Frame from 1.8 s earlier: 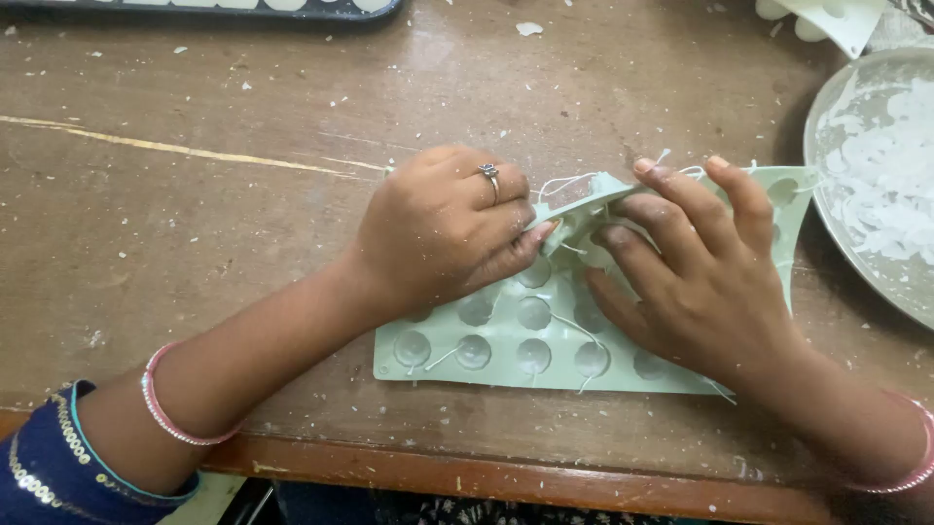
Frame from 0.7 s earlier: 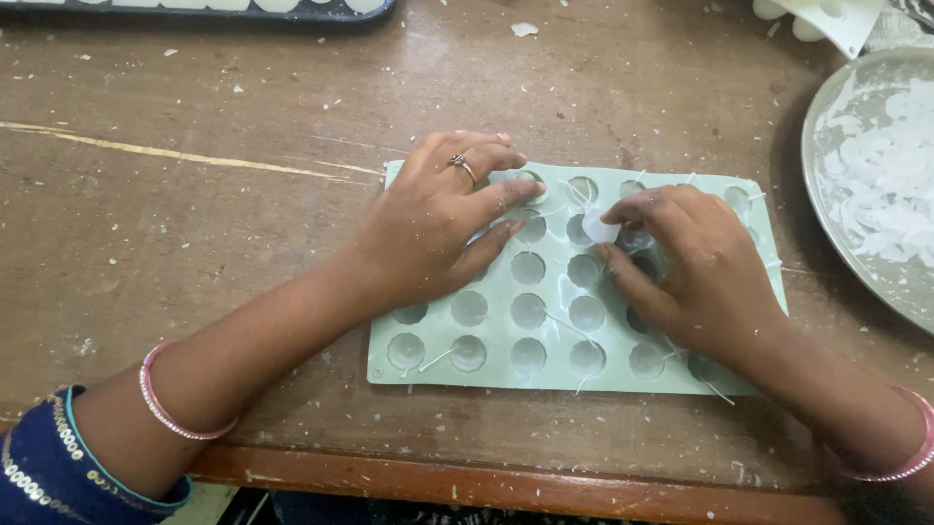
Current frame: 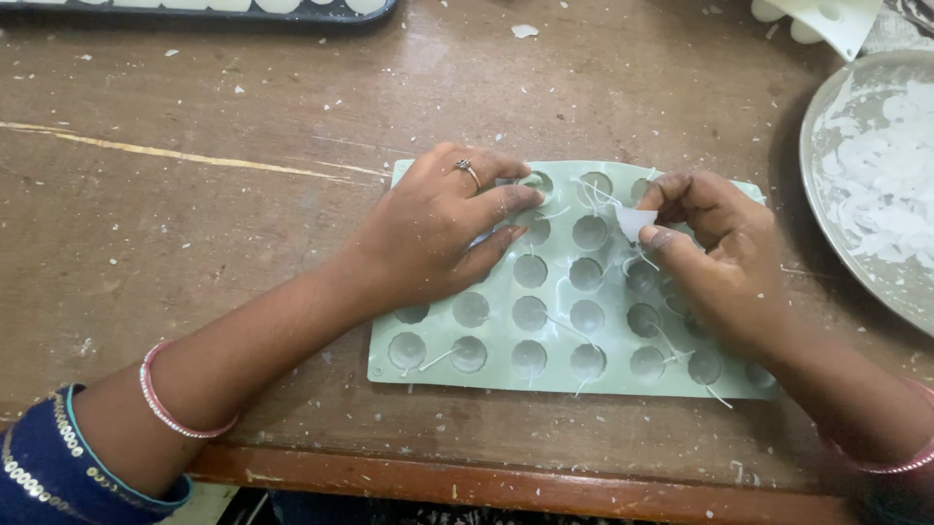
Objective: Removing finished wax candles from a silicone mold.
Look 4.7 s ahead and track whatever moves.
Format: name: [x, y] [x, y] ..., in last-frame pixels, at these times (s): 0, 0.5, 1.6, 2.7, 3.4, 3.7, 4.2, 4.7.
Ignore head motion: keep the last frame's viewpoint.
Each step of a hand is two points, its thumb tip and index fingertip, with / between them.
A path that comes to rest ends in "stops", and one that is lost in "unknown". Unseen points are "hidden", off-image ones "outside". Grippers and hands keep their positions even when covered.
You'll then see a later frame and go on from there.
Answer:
small white wax candle: [635, 222] [644, 203] [665, 206] [682, 193] [683, 191] [685, 192] [700, 187] [724, 177]
small white wax candle: hidden hidden hidden [602, 197] [604, 203] [608, 200] [615, 203] [625, 204]
left hand: [516, 236]/[534, 198] [521, 243]/[535, 198] [585, 233]/[609, 160] [588, 227]/[611, 170] [591, 221]/[602, 183] [590, 224]/[607, 183] [601, 225]/[625, 176] [621, 233]/[641, 180]
right hand: [650, 237]/[644, 217] [652, 209]/[650, 199] [645, 223]/[655, 192] [662, 215]/[675, 188] [673, 223]/[681, 186] [676, 221]/[684, 191] [703, 216]/[709, 186] [747, 199]/[740, 180]

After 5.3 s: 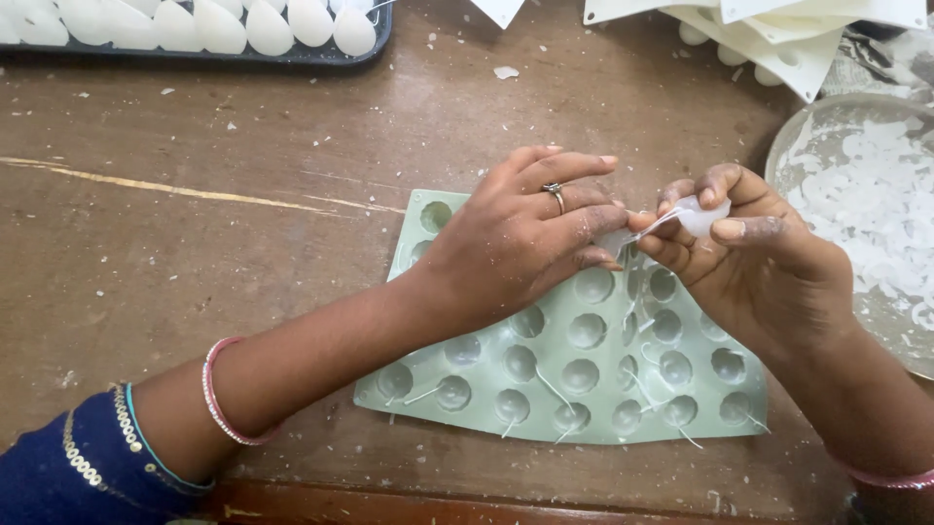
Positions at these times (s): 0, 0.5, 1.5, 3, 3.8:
green silicone mold: [572, 315] [568, 310] [559, 308] [557, 303] [563, 300]
small white wax candle: [702, 216] [680, 208] [599, 234] [615, 260] [618, 253]
small white wax candle: [614, 241] [600, 227] [563, 224] [597, 229] [606, 207]
left hand: [612, 272]/[622, 218] [579, 260]/[601, 210] [482, 201]/[506, 185] [551, 316]/[553, 219] [551, 311]/[548, 231]
right hand: [728, 226]/[717, 216] [695, 217]/[695, 200] [564, 250]/[553, 215] [592, 243]/[578, 227] [608, 219]/[588, 203]

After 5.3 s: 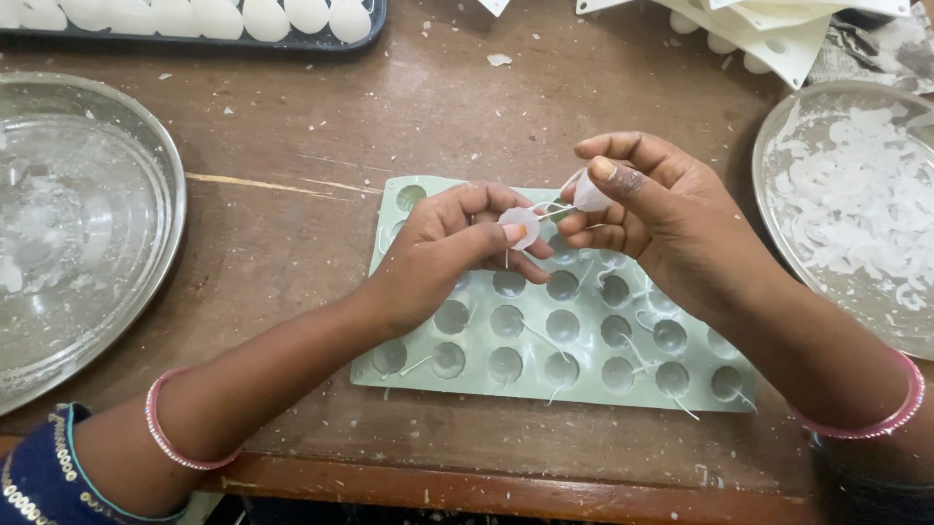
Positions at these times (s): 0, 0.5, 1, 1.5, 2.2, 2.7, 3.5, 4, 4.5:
small white wax candle: [518, 227] [512, 254] [505, 242] [509, 243] [515, 224] [508, 238] [495, 215] [493, 238] [507, 235]
small white wax candle: [591, 191] [582, 208] [583, 208] [590, 209] [601, 222] [585, 213] [570, 224] [572, 219] [581, 204]
left hand: [513, 227]/[535, 218] [525, 229]/[544, 244] [515, 212]/[527, 249] [517, 215]/[526, 258] [509, 200]/[526, 200] [503, 216]/[538, 231] [474, 173]/[508, 192] [448, 145]/[506, 188] [449, 149]/[510, 189]
right hand: [608, 167]/[582, 153] [596, 179]/[576, 187] [598, 183]/[579, 178] [606, 185]/[586, 174] [623, 207]/[599, 200] [613, 225]/[578, 194] [596, 241]/[571, 204] [598, 232]/[571, 197] [606, 215]/[584, 182]

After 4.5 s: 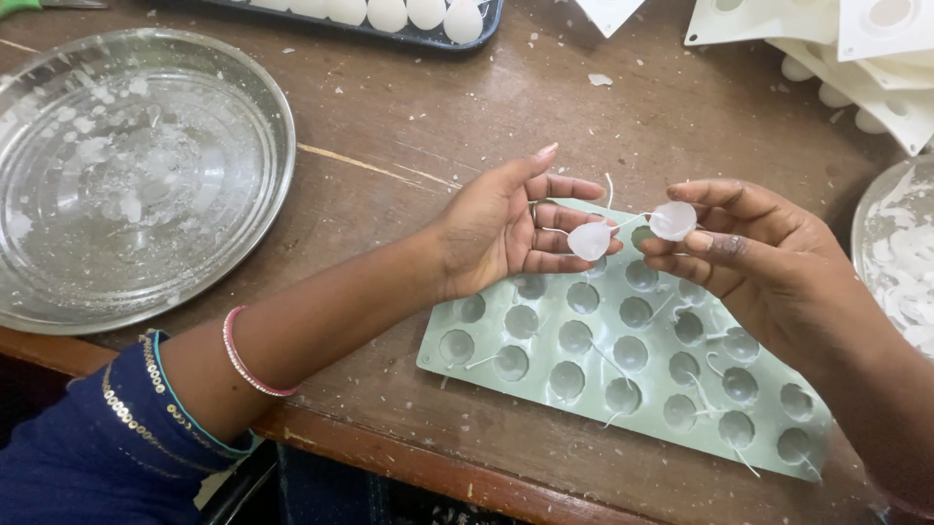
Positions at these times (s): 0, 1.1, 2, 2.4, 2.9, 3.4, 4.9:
small white wax candle: [590, 241] [583, 237] [612, 269] [604, 276] [603, 281] [614, 274] outside
small white wax candle: [673, 220] [663, 259] hidden hidden hidden hidden hidden
left hand: [547, 147]/[598, 195] [596, 214]/[614, 225] [615, 267]/[622, 247] [611, 285]/[614, 270] [609, 291]/[614, 274] [615, 283]/[614, 262] outside
right hand: [700, 235]/[680, 198] [671, 260]/[658, 239] [636, 285]/[627, 270] [656, 301]/[634, 279] [660, 298]/[637, 286] [679, 293]/[652, 279] [702, 366]/[682, 339]

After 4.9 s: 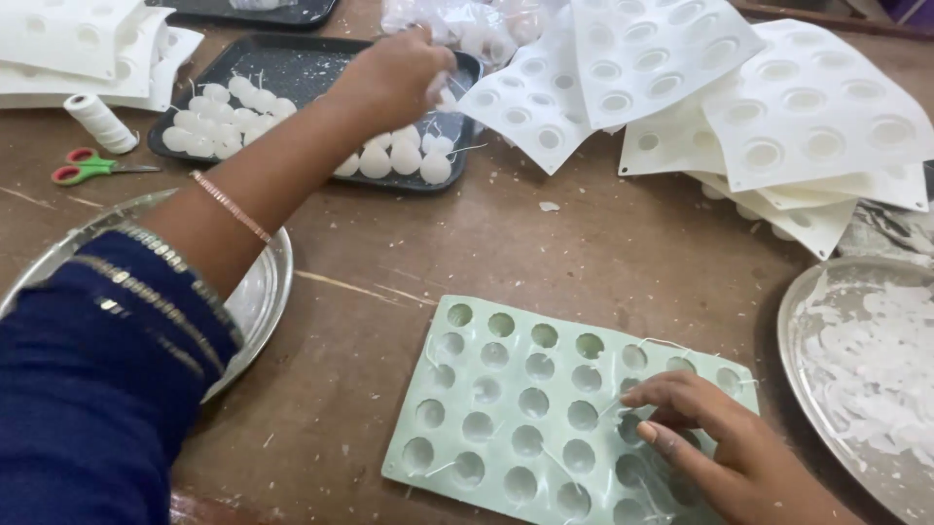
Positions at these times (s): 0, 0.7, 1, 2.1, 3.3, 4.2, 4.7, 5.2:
small white wax candle: [442, 98] [407, 113] [423, 113] hidden hidden hidden hidden hidden
left hand: [439, 83]/[447, 73] [396, 113]/[409, 100] [415, 116]/[409, 109] [494, 212]/[487, 167] [601, 369]/[627, 342] [611, 369]/[615, 359] [596, 339]/[623, 313] [621, 431]/[617, 394]
right hand: [645, 434]/[629, 411] [660, 435]/[649, 410] [667, 434]/[655, 414] [703, 363]/[694, 334] [664, 404]/[652, 346] [672, 403]/[653, 375] [666, 376]/[656, 320] [648, 375]/[637, 334]

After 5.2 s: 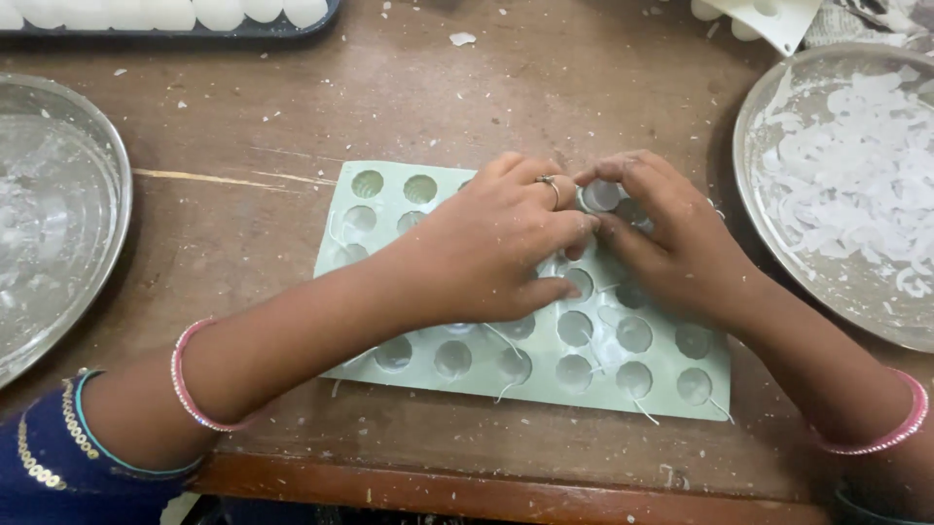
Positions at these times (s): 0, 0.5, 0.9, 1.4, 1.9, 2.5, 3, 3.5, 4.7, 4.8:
green silicone mold: [525, 286] [519, 292] [518, 288] [518, 288] [519, 290] [518, 289] [512, 289] [512, 286] [501, 294] [501, 293]
small white wax candle: [601, 194] [595, 204] [606, 203] [602, 202] [602, 209] [623, 188] [700, 147] hidden hidden hidden
left hand: [570, 289]/[565, 250] [568, 290]/[556, 270] [562, 281]/[547, 272] [574, 250]/[555, 254] [551, 215]/[556, 183] [551, 206]/[560, 181] [570, 206]/[561, 169] [558, 243]/[560, 205] [576, 254]/[574, 191] [568, 259]/[577, 193]
right hand: [601, 226]/[587, 180] [586, 242]/[578, 186] [593, 234]/[590, 185] [591, 233]/[583, 180] [591, 236]/[593, 189] [624, 206]/[610, 174] [714, 142]/[699, 111] [695, 151]/[671, 142] [628, 219]/[646, 194] [631, 223]/[647, 220]

